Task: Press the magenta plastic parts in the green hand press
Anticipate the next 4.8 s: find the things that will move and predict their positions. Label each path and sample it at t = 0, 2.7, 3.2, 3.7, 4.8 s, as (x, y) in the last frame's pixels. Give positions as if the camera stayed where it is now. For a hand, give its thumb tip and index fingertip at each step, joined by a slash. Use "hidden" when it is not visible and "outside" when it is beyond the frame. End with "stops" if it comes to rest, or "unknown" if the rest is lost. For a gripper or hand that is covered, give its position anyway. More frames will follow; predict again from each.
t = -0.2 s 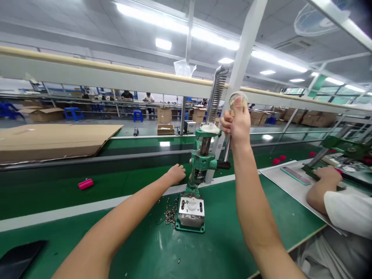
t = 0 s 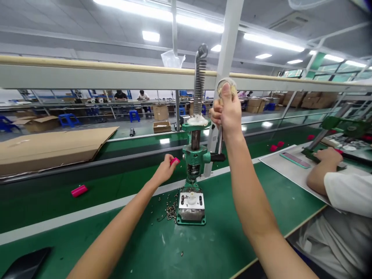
press lever with taped handle: (222, 120) (227, 115) (226, 114) (225, 113) (223, 116)
magenta plastic part: hidden (148, 182) (142, 175) (133, 173) (94, 198)
left hand: (179, 164)/(179, 162) (156, 181)/(156, 175) (150, 173)/(148, 169) (137, 173)/(136, 168) (208, 157)/(193, 134)
right hand: (229, 80)/(222, 95) (216, 76)/(221, 89) unknown

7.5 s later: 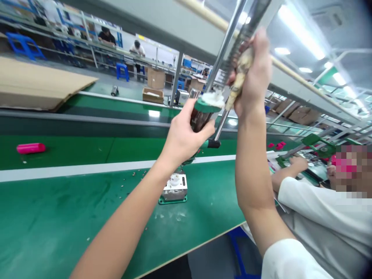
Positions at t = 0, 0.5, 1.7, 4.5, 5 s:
green hand press: (191, 147) (191, 147) (229, 162) (176, 152) (176, 152)
press lever with taped handle: (232, 98) (228, 102) (281, 116) hidden hidden
magenta plastic part: hidden hidden (182, 153) (168, 178) (168, 178)
left hand: (215, 123)/(212, 113) (210, 119)/(207, 122) (261, 144)/(257, 135) (169, 187)/(170, 174) (170, 189)/(170, 175)
right hand: (266, 29)/(244, 49) (224, 119)/(206, 129) (273, 138)/(251, 154) unknown

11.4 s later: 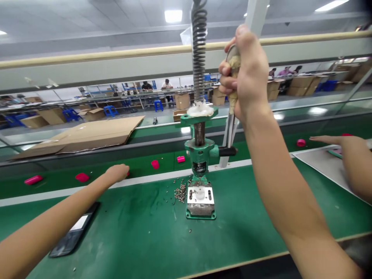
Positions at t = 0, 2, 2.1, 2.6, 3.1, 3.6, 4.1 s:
press lever with taped handle: (233, 105) (247, 204) (241, 197) (240, 162) (239, 106) (234, 103) (234, 104)
magenta plastic part: (127, 173) (85, 175) stops
magenta plastic part: hidden (147, 185) (146, 187) (79, 206) (168, 186) (67, 183) (67, 183)
magenta plastic part: (155, 164) (155, 164) (155, 164) (155, 164) (155, 164) (156, 160) (158, 154)
left hand: (135, 168)/(129, 169) (204, 194)/(207, 187) (204, 193)/(207, 186) (206, 191)/(207, 179) (199, 192)/(198, 183) (154, 161)/(151, 153) (161, 156)/(159, 146)
right hand: (236, 21)/(230, 48) (234, 252)/(241, 263) (231, 247)/(234, 241) unknown

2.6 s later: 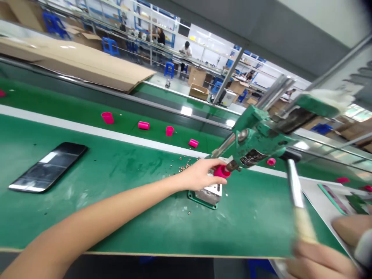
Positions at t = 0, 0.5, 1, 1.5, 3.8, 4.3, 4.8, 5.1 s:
press lever with taped handle: (298, 171) outside outside (357, 98) hidden hidden (345, 103) (340, 105)
magenta plastic part: hidden (278, 178) (79, 101) stops
magenta plastic part: (170, 131) (170, 131) (185, 126) (204, 120) (219, 173) (158, 119) (169, 104) (169, 104)
left hand: (228, 184)/(228, 171) (218, 182)/(217, 172) (164, 129)/(162, 118) (185, 127)/(181, 114) (222, 180)/(222, 167) (156, 131)/(155, 122) (73, 98)/(74, 97) (153, 132)/(153, 126)

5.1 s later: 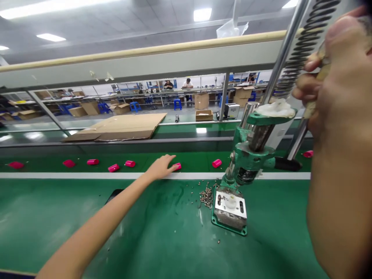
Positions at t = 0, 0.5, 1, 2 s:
magenta plastic part: (177, 166) (189, 159) (181, 162) (163, 163)
left hand: (172, 165)/(171, 159) (191, 163)/(191, 154) (185, 162)/(184, 160) (182, 168)/(185, 160)
right hand: (335, 30)/(343, 25) (336, 31)/(348, 26) (335, 28)/(339, 29) (335, 38)/(352, 21)

